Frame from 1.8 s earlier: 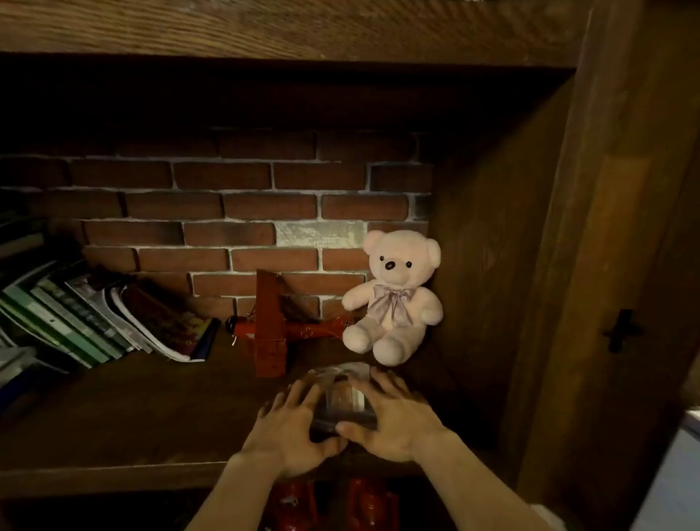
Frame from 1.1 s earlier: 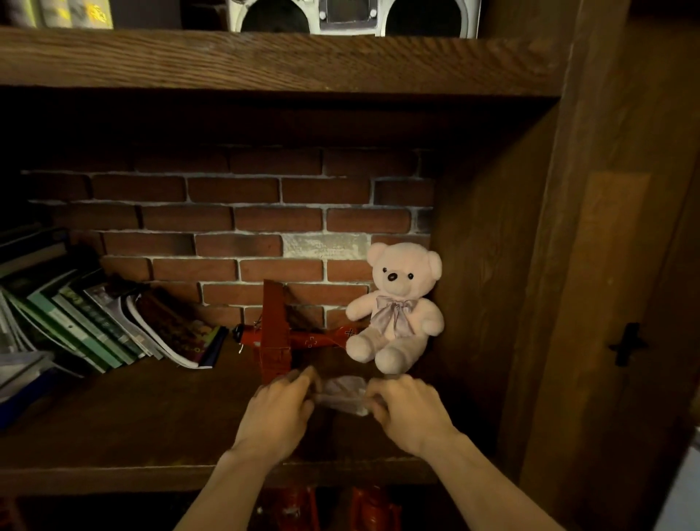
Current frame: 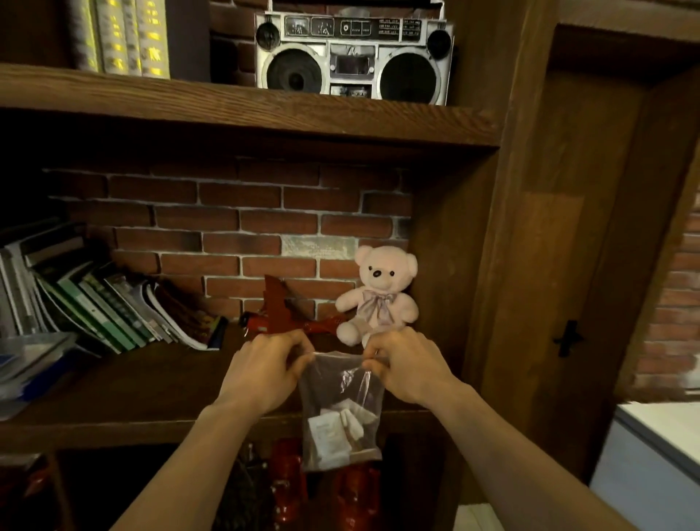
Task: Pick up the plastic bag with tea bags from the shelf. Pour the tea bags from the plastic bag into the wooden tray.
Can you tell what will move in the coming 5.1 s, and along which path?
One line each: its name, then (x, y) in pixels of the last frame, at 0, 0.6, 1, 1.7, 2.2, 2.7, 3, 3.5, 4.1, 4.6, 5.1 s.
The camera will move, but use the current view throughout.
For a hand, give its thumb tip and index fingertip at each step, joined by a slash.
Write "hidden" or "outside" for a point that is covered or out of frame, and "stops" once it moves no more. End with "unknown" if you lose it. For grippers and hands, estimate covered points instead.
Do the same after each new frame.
clear plastic zip bag: (341, 412) outside outside hidden hidden hidden hidden hidden hidden hidden hidden
left hand: (312, 355)/(312, 353) (492, 521)/(490, 522) outside unknown
right hand: (362, 360)/(365, 362) outside outside unknown

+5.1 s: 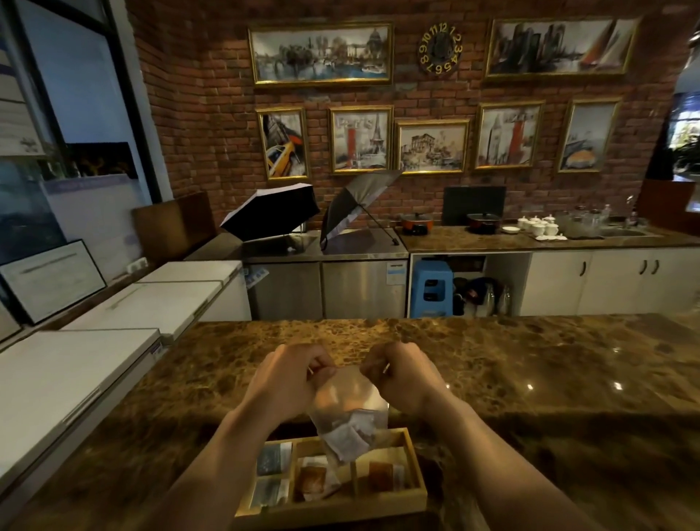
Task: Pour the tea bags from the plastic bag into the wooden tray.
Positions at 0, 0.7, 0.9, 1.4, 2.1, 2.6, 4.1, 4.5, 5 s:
clear plastic zip bag: (349, 412) (325, 401) (314, 395) (315, 394) (317, 377) (329, 360) (336, 421) (333, 422) (328, 421)
left hand: (335, 371)/(337, 371) (332, 354)/(333, 351) (330, 355)/(329, 351) (328, 358)/(327, 356) (278, 332)/(276, 339) (292, 322)/(295, 320) (334, 409)/(336, 394) (327, 408)/(330, 390) (323, 396)/(323, 386)
right hand: (368, 367)/(360, 368) (338, 352)/(327, 355) (326, 344)/(322, 354) (328, 352)/(320, 354) (351, 340)/(342, 353) (358, 396)/(351, 399) (352, 414)/(350, 387) (350, 408)/(339, 380) (340, 400)/(331, 372)

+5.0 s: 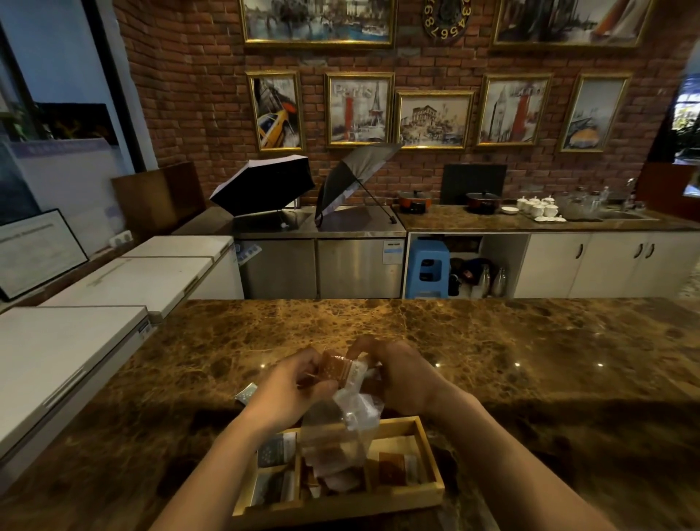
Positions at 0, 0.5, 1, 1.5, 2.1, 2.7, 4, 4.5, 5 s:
clear plastic zip bag: (341, 414) (341, 409) (379, 394) (405, 416) (350, 393) (337, 415) (356, 371) (412, 368) (494, 376)
left hand: (335, 387)/(334, 376) (335, 381)/(334, 372) (374, 368)/(372, 359) (398, 382)/(396, 373) (344, 364)/(345, 352) (330, 370)/(335, 366) (327, 402)/(325, 365) (383, 360)/(370, 331) (479, 386)/(457, 346)
right hand: (354, 390)/(343, 360) (358, 385)/(343, 356) (403, 367)/(389, 343) (423, 377)/(408, 359) (371, 366)/(357, 341) (356, 385)/(341, 372) (389, 323)/(385, 328) (480, 337)/(475, 319) (581, 367)/(587, 357)

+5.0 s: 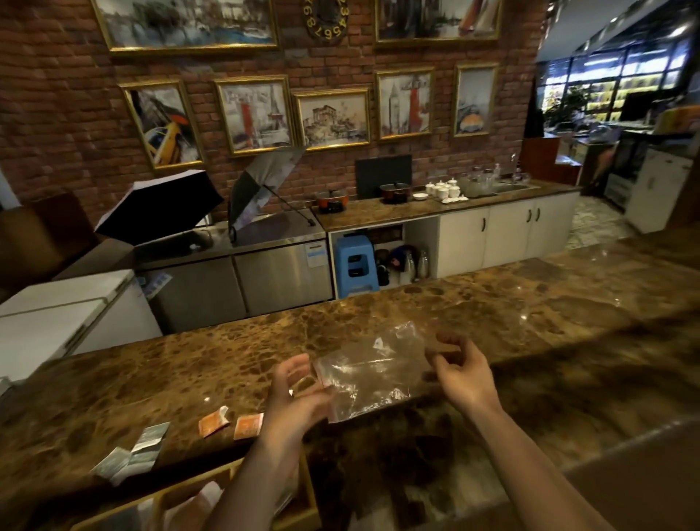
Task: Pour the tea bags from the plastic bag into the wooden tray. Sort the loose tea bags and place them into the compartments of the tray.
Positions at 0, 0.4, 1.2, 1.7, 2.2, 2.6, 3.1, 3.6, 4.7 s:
clear plastic zip bag: (373, 372) (411, 416) (423, 451) (459, 432) stops
pair of orange and white tea bags: (250, 425) (250, 425) (250, 425) (250, 425) (250, 425) (250, 425) (250, 425) (250, 425) (274, 404)
left hand: (334, 395)/(311, 357) (395, 427)/(390, 402) (392, 485)/(385, 436) (290, 422)/(288, 393) (189, 515)/(196, 485) (195, 513)/(203, 490) (198, 517)/(206, 494) (192, 436)/(196, 427) (198, 427)/(194, 411)
right hand: (429, 350)/(436, 338) (450, 425)/(454, 390) (437, 448)/(439, 424) (352, 422)/(350, 408) (241, 494)/(241, 485) (246, 502)/(246, 480) (267, 500)/(255, 501) (257, 417)/(255, 412) (272, 400)/(277, 396)

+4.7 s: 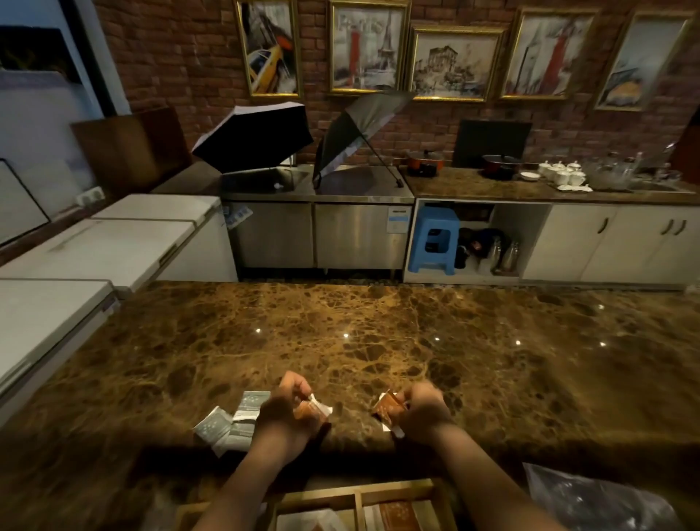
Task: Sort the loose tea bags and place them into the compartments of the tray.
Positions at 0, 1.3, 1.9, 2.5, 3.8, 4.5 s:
orange tea bag: (313, 411) (313, 514) hidden hidden hidden hidden
pair of orange and white tea bags: (390, 411) (346, 491) outside hidden hidden hidden
grey-green tea bags: (214, 427) (214, 427) (214, 427) (214, 427) (209, 433) (216, 411)
silver-green tea bags: (250, 412) (250, 412) (250, 412) (250, 412) (250, 412) (265, 419)
left hand: (313, 421)/(311, 402) outside/(317, 521) outside outside (167, 472)/(176, 439) (213, 407)/(208, 405)
right hand: (391, 406)/(395, 401) (360, 487)/(353, 484) (397, 525)/(393, 498) (377, 512)/(377, 518) (241, 410)/(253, 405) (265, 416)/(284, 388)

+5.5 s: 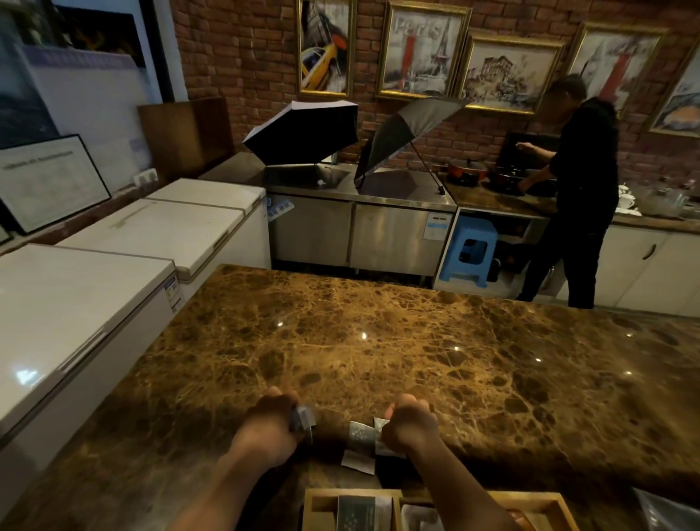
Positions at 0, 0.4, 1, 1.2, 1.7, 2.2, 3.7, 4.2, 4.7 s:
grey-green tea bags: (305, 418) (289, 410) (271, 418) (263, 428) (273, 441) outside outside outside hidden
silver-green tea bags: (374, 438) (375, 432) (328, 460) (325, 461) (363, 443) (419, 453) hidden hidden hidden
left hand: (307, 429)/(305, 403) (300, 419)/(286, 389) (262, 414)/(263, 397) (255, 426)/(263, 415) (271, 441)/(271, 421) outside/(376, 509) outside (389, 529)/(378, 462) (596, 490)/(561, 410)
right hand: (390, 422)/(395, 406) (376, 429)/(385, 410) (336, 446)/(336, 424) (332, 464)/(325, 415) (358, 431)/(352, 418) (408, 452)/(414, 424) outside/(369, 519) (432, 518)/(416, 469) outside

